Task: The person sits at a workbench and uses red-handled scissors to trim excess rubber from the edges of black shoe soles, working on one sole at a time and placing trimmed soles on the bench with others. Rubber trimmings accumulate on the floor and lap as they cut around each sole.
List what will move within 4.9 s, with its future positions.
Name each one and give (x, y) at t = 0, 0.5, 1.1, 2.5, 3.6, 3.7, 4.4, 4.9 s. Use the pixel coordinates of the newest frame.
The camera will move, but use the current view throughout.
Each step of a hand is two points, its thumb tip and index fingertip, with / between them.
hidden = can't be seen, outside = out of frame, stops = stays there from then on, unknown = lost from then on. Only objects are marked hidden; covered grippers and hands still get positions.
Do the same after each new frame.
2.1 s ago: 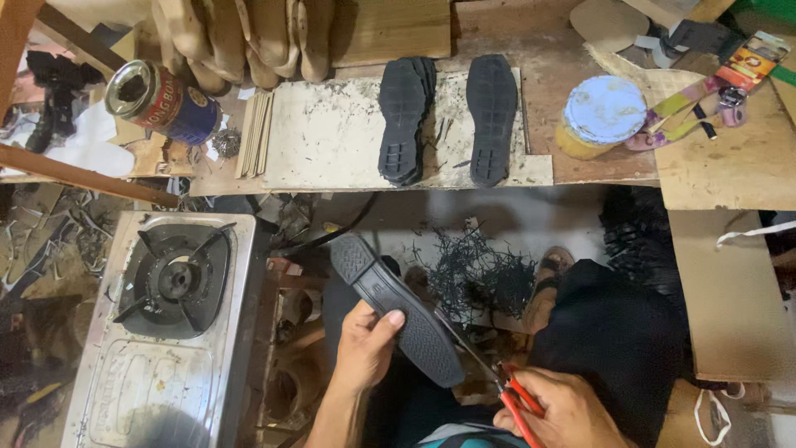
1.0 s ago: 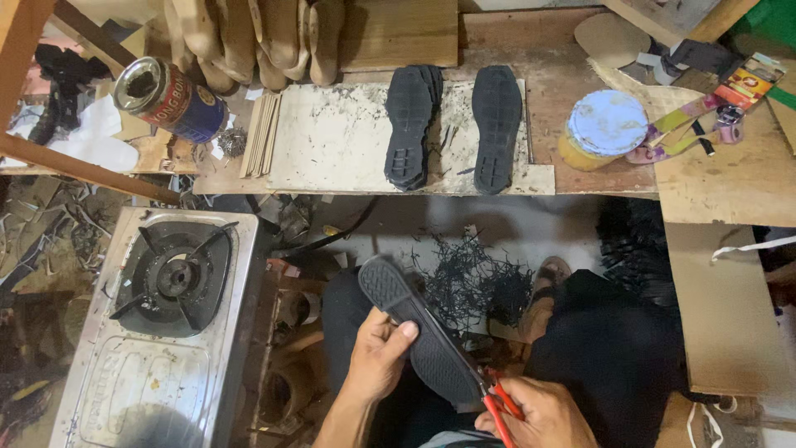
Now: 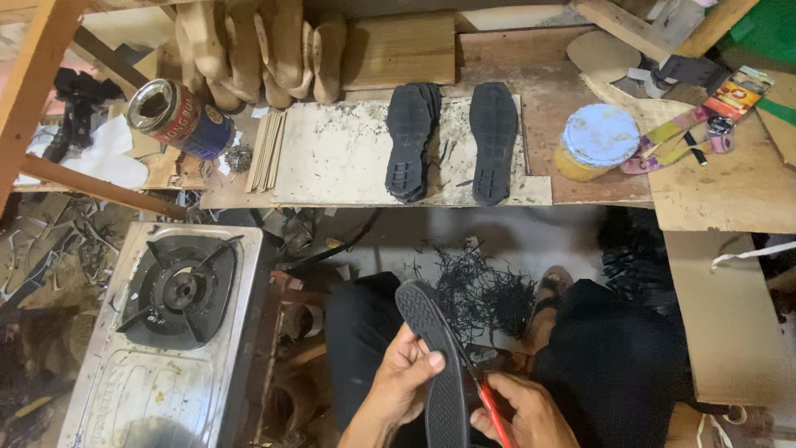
red-handled scissors: (481, 386) (486, 377) (466, 366) (558, 364) (536, 350) (535, 349) (538, 351) (561, 376)
black rubber shoe sole: (442, 358) (424, 330) (429, 349) (442, 269) (488, 135) (489, 135) (494, 140) (494, 140)
black rubber shoe sole: (408, 139) (408, 139) (408, 139) (408, 139) (408, 139) (408, 139) (413, 156) (519, 305)
left hand: (441, 357)/(443, 318) (408, 321)/(430, 308) (416, 349)/(423, 320) (420, 279)/(430, 260) (500, 186)/(501, 163) (501, 191)/(502, 162) (389, 175)/(381, 151) (517, 374)/(521, 318)
right hand: (476, 414)/(471, 381) (475, 414)/(481, 390) (455, 405)/(469, 347) (550, 383)/(566, 371) (513, 351)/(526, 329) (516, 358)/(529, 334) (521, 357)/(533, 334) (533, 372)/(545, 351)

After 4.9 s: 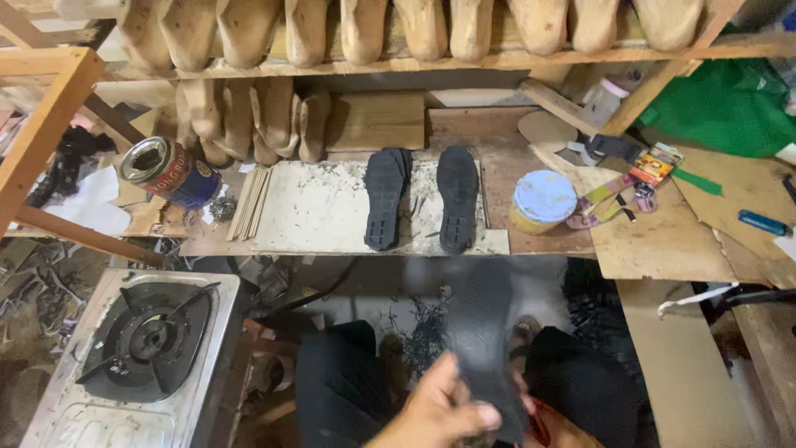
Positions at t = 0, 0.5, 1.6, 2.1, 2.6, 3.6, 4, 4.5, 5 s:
red-handled scissors: (535, 426) (484, 421) outside outside outside outside outside (503, 447) (482, 421)
black rubber shoe sole: (483, 346) (361, 339) (382, 374) (385, 363) (377, 364) (407, 385) (428, 391) (439, 394) (410, 376)
left hand: (485, 418)/(488, 361) (381, 371)/(368, 334) (376, 398)/(388, 366) (393, 404)/(388, 359) (381, 390)/(382, 366) (398, 390)/(401, 356) (430, 397)/(431, 364) (440, 404)/(445, 369) (405, 376)/(404, 347)
right hand: (507, 422)/(518, 400) outside/(480, 427) outside outside outside outside outside (481, 447)/(475, 431) outside/(481, 422)

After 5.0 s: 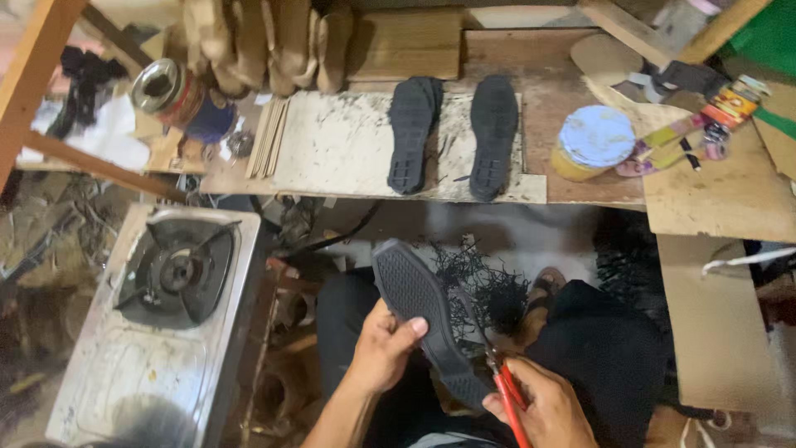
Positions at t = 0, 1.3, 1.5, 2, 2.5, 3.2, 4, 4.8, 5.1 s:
red-handled scissors: (498, 367) (473, 370) (476, 369) (491, 365) (487, 361) (504, 392) (510, 391) (490, 345) (486, 370)
black rubber shoe sole: (429, 324) (427, 354) (428, 353) (428, 340) (421, 346) (420, 357) (419, 365) (443, 327) (377, 289)
left hand: (424, 323)/(424, 294) (423, 363)/(433, 330) (420, 365)/(432, 337) (409, 331)/(424, 313) (411, 339)/(421, 326) (407, 352)/(420, 343) (405, 360)/(419, 354) (438, 332)/(436, 297) (391, 308)/(383, 276)
right hand: (487, 399)/(496, 368) (463, 402)/(479, 357) (463, 401)/(474, 362) (485, 402)/(490, 374) (472, 404)/(490, 362) (502, 443)/(511, 391) (506, 435)/(519, 403) (470, 379)/(484, 370) (473, 409)/(483, 360)

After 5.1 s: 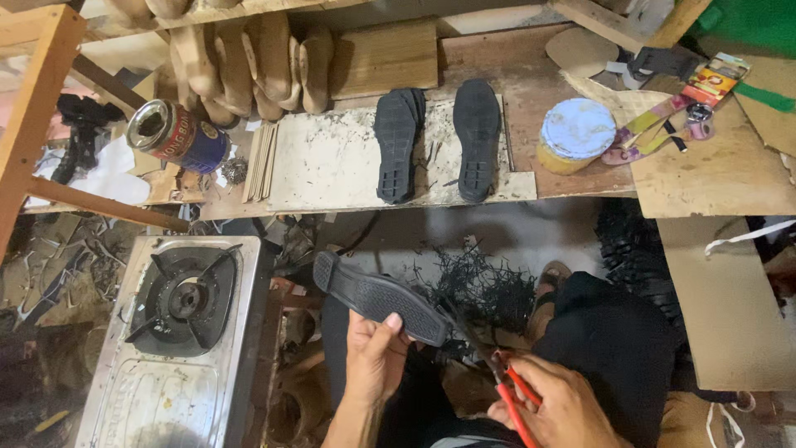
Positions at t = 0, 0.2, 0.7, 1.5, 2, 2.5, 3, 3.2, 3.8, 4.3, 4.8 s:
red-handled scissors: (496, 371) (488, 375) (489, 387) (483, 381) (486, 388) (488, 387) (492, 391) (498, 402) (491, 392) (487, 392) (487, 401)
black rubber shoe sole: (379, 299) (390, 307) (388, 312) (399, 322) (397, 319) (397, 319) (403, 324) (401, 326) (410, 337) (423, 349) (414, 331)
left hand: (395, 316)/(384, 286) (398, 319)/(386, 286) (399, 328)/(384, 291) (412, 343)/(398, 300) (415, 345)/(402, 300) (413, 346)/(398, 300) (420, 356)/(411, 315) (387, 335)/(407, 316) (421, 349)/(414, 310) (430, 362)/(426, 322) (410, 340)/(421, 316)
right hand: (486, 411)/(493, 361) (479, 415)/(490, 365) (488, 421)/(492, 384) (476, 421)/(484, 376) (475, 428)/(487, 373) (481, 429)/(485, 371) (488, 433)/(489, 375) (495, 442)/(501, 404) (480, 431)/(497, 402) (480, 437)/(492, 394) (483, 440)/(493, 418)

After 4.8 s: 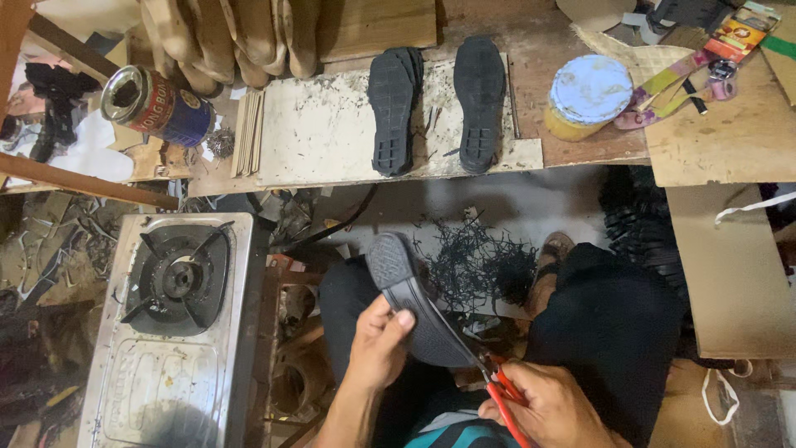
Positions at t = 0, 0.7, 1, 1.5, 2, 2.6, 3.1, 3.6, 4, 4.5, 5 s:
red-handled scissors: (488, 373) (479, 363) (481, 360) (481, 356) (481, 345) (492, 364) (502, 369) (525, 381) (497, 357) (545, 336) (562, 334)
black rubber shoe sole: (414, 307) (437, 342) (440, 343) (428, 315) (450, 345) (429, 331) (432, 339) (428, 343) (434, 321) (440, 315) (479, 101)
left hand: (410, 316)/(421, 292) (435, 339)/(434, 304) (439, 341)/(438, 304) (426, 317)/(424, 288) (447, 336)/(445, 303) (425, 330)/(434, 306) (428, 348)/(442, 329) (422, 351)/(434, 332) (413, 320)/(415, 303) (437, 310)/(440, 284) (470, 165)/(471, 134)
right hand: (484, 411)/(493, 390) (472, 393)/(476, 364) (480, 381)/(485, 366) (469, 384)/(476, 362) (466, 373)/(486, 356) (484, 401)/(492, 349) (494, 413)/(504, 361) (523, 425)/(531, 377) (489, 398)/(507, 343) (528, 361)/(553, 346) (540, 354)/(569, 330)

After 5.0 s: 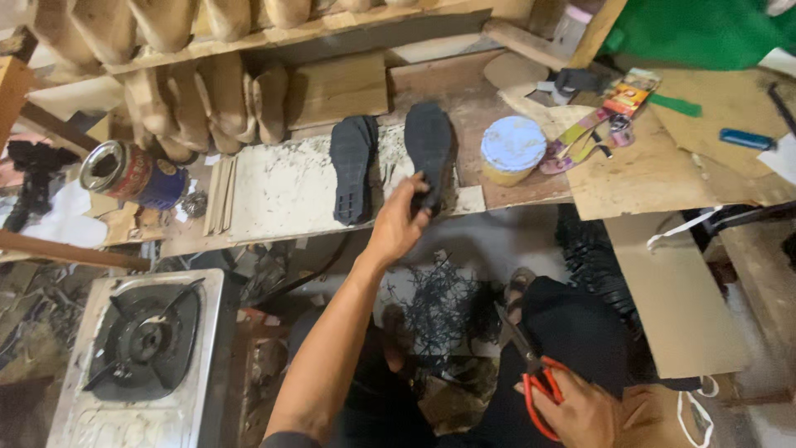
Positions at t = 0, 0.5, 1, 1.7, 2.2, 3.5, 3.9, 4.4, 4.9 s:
red-handled scissors: (532, 365) (528, 361) (526, 361) (525, 357) (486, 402) (466, 408) (475, 410) (483, 410) (497, 420)
black rubber shoe sole: (352, 169) (352, 169) (352, 169) (446, 314) (360, 312) (386, 338) (384, 336) (400, 341) (413, 342)
left hand: (429, 209)/(427, 182) (442, 196)/(430, 177) (391, 190)/(373, 168) (453, 355)/(460, 343) (379, 338)/(370, 309) (398, 370)/(393, 330) (381, 355)/(390, 328) (411, 354)/(408, 325) (422, 352)/(418, 328)
right hand: (515, 386)/(539, 360) (516, 383)/(536, 355) (516, 393)/(528, 362) (519, 380)/(538, 365) (478, 428)/(497, 412) (459, 446)/(473, 413) (475, 443)/(489, 431) (477, 442)/(475, 416) (486, 433)/(484, 419)

